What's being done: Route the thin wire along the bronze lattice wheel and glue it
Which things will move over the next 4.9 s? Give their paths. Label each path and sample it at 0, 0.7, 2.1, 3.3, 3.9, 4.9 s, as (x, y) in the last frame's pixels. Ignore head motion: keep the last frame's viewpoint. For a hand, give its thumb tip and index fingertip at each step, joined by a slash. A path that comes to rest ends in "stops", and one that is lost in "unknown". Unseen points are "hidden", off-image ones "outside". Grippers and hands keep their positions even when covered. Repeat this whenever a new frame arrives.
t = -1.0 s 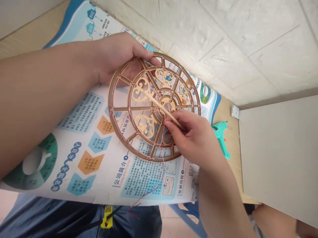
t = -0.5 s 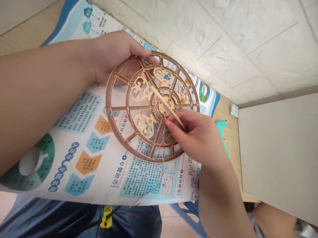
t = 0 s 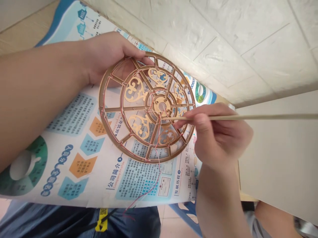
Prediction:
long bamboo stick: (234, 118) (245, 113) (243, 133) (239, 126) (236, 125) (201, 143)
right hand: (198, 113)/(185, 122) (182, 118)/(175, 126) (170, 128)/(167, 135) (195, 122)/(181, 127) (195, 122)/(182, 126) (159, 122)/(172, 121)

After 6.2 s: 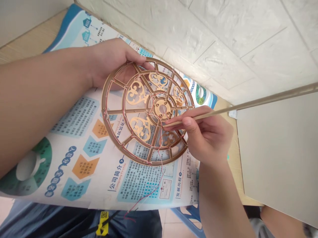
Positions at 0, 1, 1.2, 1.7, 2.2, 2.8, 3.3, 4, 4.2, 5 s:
long bamboo stick: (234, 108) (228, 110) (239, 104) (172, 91) (187, 80) (259, 125) (248, 118) (240, 111) (242, 109) (243, 112)
thin red and white wire: (160, 157) (160, 157) (161, 158) (170, 160) (177, 152) (177, 157) stops
left hand: (150, 68)/(156, 72) (147, 65)/(153, 70) stops
right hand: (184, 118)/(175, 124) (177, 119)/(169, 127) (208, 107)/(196, 126) (167, 136)/(185, 138) (171, 122)/(188, 127) (192, 123)/(179, 128) (178, 120)/(172, 128) (168, 121)/(164, 131) (165, 123)/(162, 132) (171, 118)/(164, 130)

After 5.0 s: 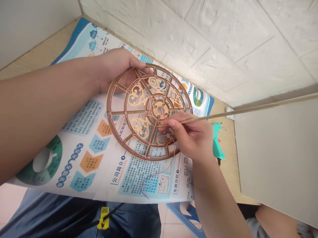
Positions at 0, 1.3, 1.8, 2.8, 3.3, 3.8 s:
bronze lattice wheel: (151, 112) (149, 110) (153, 115) (181, 122) (182, 123) (176, 122)
long bamboo stick: (229, 114) (221, 108) (215, 103) (243, 112) (239, 108) (224, 105)
thin red and white wire: (175, 153) (173, 155) (173, 160) (177, 167) stops
left hand: (147, 69)/(153, 73) (145, 69)/(152, 76) (148, 69)/(155, 75) (175, 106)/(172, 114) (175, 111)/(168, 121) (175, 99)/(175, 102)
right hand: (168, 119)/(162, 129) (162, 117)/(159, 128) (212, 95)/(192, 107) (207, 98)/(197, 105) (216, 98)/(195, 106) (219, 90)/(200, 106)

